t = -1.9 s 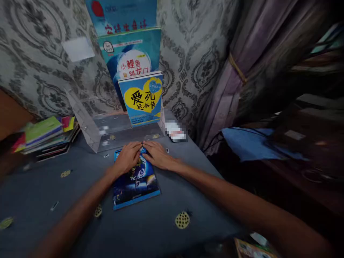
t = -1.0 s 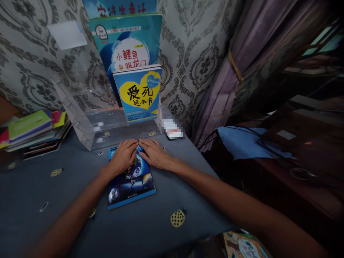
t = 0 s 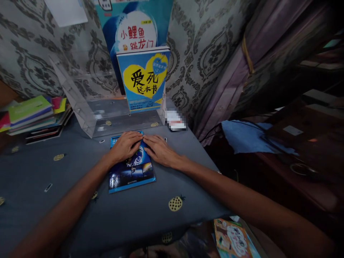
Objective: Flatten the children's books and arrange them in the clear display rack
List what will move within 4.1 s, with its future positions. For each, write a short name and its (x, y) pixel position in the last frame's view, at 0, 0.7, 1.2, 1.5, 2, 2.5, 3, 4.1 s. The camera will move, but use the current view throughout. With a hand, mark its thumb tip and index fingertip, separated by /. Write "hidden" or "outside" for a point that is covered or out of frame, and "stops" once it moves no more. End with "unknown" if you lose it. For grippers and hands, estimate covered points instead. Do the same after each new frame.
left hand: (140, 142)/(145, 139) (140, 151)/(146, 144) (141, 160)/(148, 153) (143, 166)/(149, 158) (144, 181)/(151, 172) (144, 197)/(153, 183) (126, 204)/(136, 190) (110, 195)/(116, 194)
right hand: (144, 148)/(139, 140) (146, 156)/(140, 146) (149, 166)/(141, 155) (150, 170)/(142, 160) (154, 185)/(145, 175) (157, 194)/(147, 184) (158, 196)/(148, 185) (130, 167)/(127, 154)

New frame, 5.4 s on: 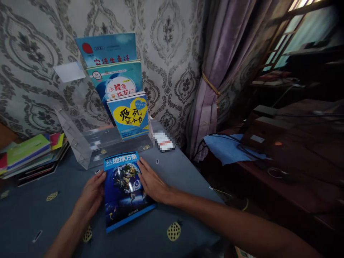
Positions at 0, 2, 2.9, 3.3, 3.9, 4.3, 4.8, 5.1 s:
blue book with Earth cover: (127, 190) (122, 157) (131, 151) (132, 134) (134, 127) (134, 127) (135, 130) (136, 131)
left hand: (111, 173)/(110, 171) (113, 165)/(109, 159) (118, 156)/(120, 148) (118, 141)/(120, 139) (119, 133)/(121, 134) (118, 133)/(120, 136) (121, 137)/(121, 136) (122, 138)/(122, 138)
right hand: (138, 175)/(134, 160) (147, 162)/(140, 153) (156, 150)/(147, 142) (151, 132)/(147, 130) (149, 125)/(147, 123) (149, 125)/(145, 121) (152, 128)/(148, 123) (152, 128)/(147, 124)

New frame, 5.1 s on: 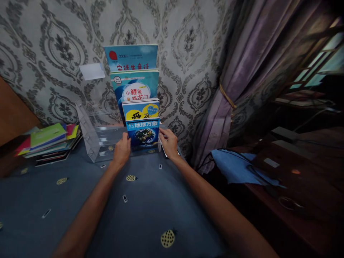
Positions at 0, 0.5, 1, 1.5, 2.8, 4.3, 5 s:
blue book with Earth cover: (144, 133) (144, 134) (144, 134) (144, 137) (145, 141) stops
thin lime-green book: (47, 134) (47, 134) (47, 134) (47, 134) (46, 134) (71, 175) (95, 202)
left hand: (129, 139)/(130, 138) (129, 139)/(130, 139) (129, 139)/(129, 141) (129, 142)/(128, 141) (62, 140)/(50, 135) (60, 172)/(60, 167) (82, 194)/(87, 181)
right hand: (160, 133)/(155, 128) (158, 134)/(155, 127) (159, 134)/(156, 127) (160, 135)/(158, 129) (140, 175)/(138, 176) (140, 177)/(137, 179) (137, 183)/(129, 184)

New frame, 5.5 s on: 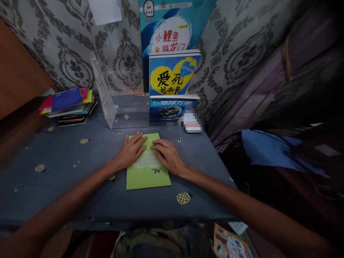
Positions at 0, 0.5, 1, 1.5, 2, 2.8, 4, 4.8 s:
thin lime-green book: (146, 161) (155, 161) (155, 161) (155, 161) (146, 163) (146, 162) (143, 147) (142, 146)
left hand: (143, 147)/(147, 139) (135, 136)/(139, 127) (139, 140)/(144, 132) (145, 142)/(148, 140) (151, 143)/(150, 140) (168, 162)/(168, 152) (163, 160)/(164, 153) (164, 161)/(163, 156)
right hand: (156, 151)/(148, 150) (142, 150)/(137, 145) (152, 149)/(149, 139) (170, 138)/(163, 134) (173, 135)/(167, 134) (173, 137)/(167, 140) (166, 133)/(160, 131) (174, 160)/(163, 153)

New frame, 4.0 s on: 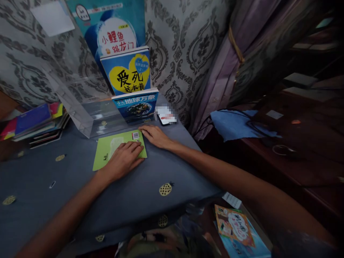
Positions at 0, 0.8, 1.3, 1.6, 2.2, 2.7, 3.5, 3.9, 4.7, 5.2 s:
thin lime-green book: (120, 149) (119, 149) (119, 149) (119, 149) (119, 149) (120, 149) (124, 155) (129, 149) stops
left hand: (142, 157)/(143, 150) (143, 159)/(142, 153) (140, 155)/(140, 155) (140, 156)/(140, 155) (139, 158)/(140, 153) (119, 143)/(118, 136) (115, 148)/(113, 142) (118, 146)/(118, 139) (144, 164)/(141, 159) (143, 161)/(141, 161)
right hand: (142, 131)/(136, 130) (150, 154)/(139, 151) (150, 152)/(140, 144) (149, 153)/(139, 149) (147, 160)/(139, 158) (146, 161)/(140, 160) (141, 148)/(138, 151) (141, 137)/(134, 137) (148, 147)/(140, 148) (150, 151)/(143, 151)

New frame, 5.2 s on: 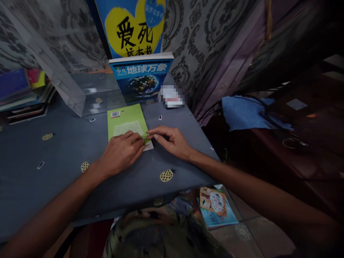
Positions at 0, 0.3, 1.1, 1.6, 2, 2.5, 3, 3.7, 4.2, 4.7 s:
left hand: (144, 145)/(141, 145) (144, 146)/(141, 146) (138, 158)/(143, 152) (115, 165)/(118, 156) (114, 125)/(115, 119) (124, 116)/(125, 117) (137, 112)/(141, 108) (134, 111)/(139, 110) (135, 115)/(141, 111) (138, 134)/(146, 129)
right hand: (153, 135)/(144, 134) (155, 138)/(145, 137) (155, 149)/(147, 149) (154, 150)/(147, 150) (154, 150)/(148, 150) (154, 149)/(149, 150) (154, 142)/(146, 143) (145, 109)/(135, 108) (148, 116)/(136, 115) (154, 131)/(143, 131)

